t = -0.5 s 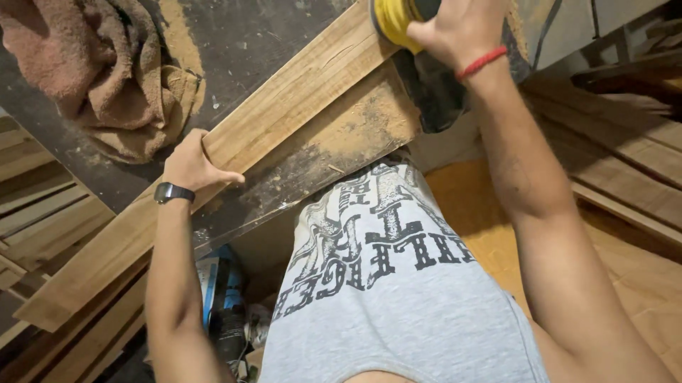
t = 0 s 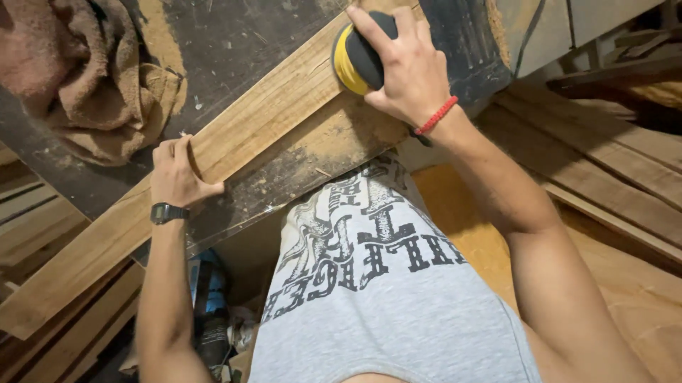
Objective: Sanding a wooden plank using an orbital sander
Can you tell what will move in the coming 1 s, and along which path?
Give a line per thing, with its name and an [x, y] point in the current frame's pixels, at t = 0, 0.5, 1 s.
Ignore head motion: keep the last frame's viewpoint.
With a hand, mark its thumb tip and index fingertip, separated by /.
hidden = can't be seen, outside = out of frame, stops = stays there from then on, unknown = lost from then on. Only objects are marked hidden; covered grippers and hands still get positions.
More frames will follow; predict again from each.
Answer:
yellow and black orbital sander: [368, 55] [357, 68] [310, 48]
left hand: [221, 184]/[189, 139] [187, 220]/[154, 175] [198, 200]/[138, 175]
right hand: [375, 90]/[352, 10] [382, 102]/[351, 25] [339, 62]/outside

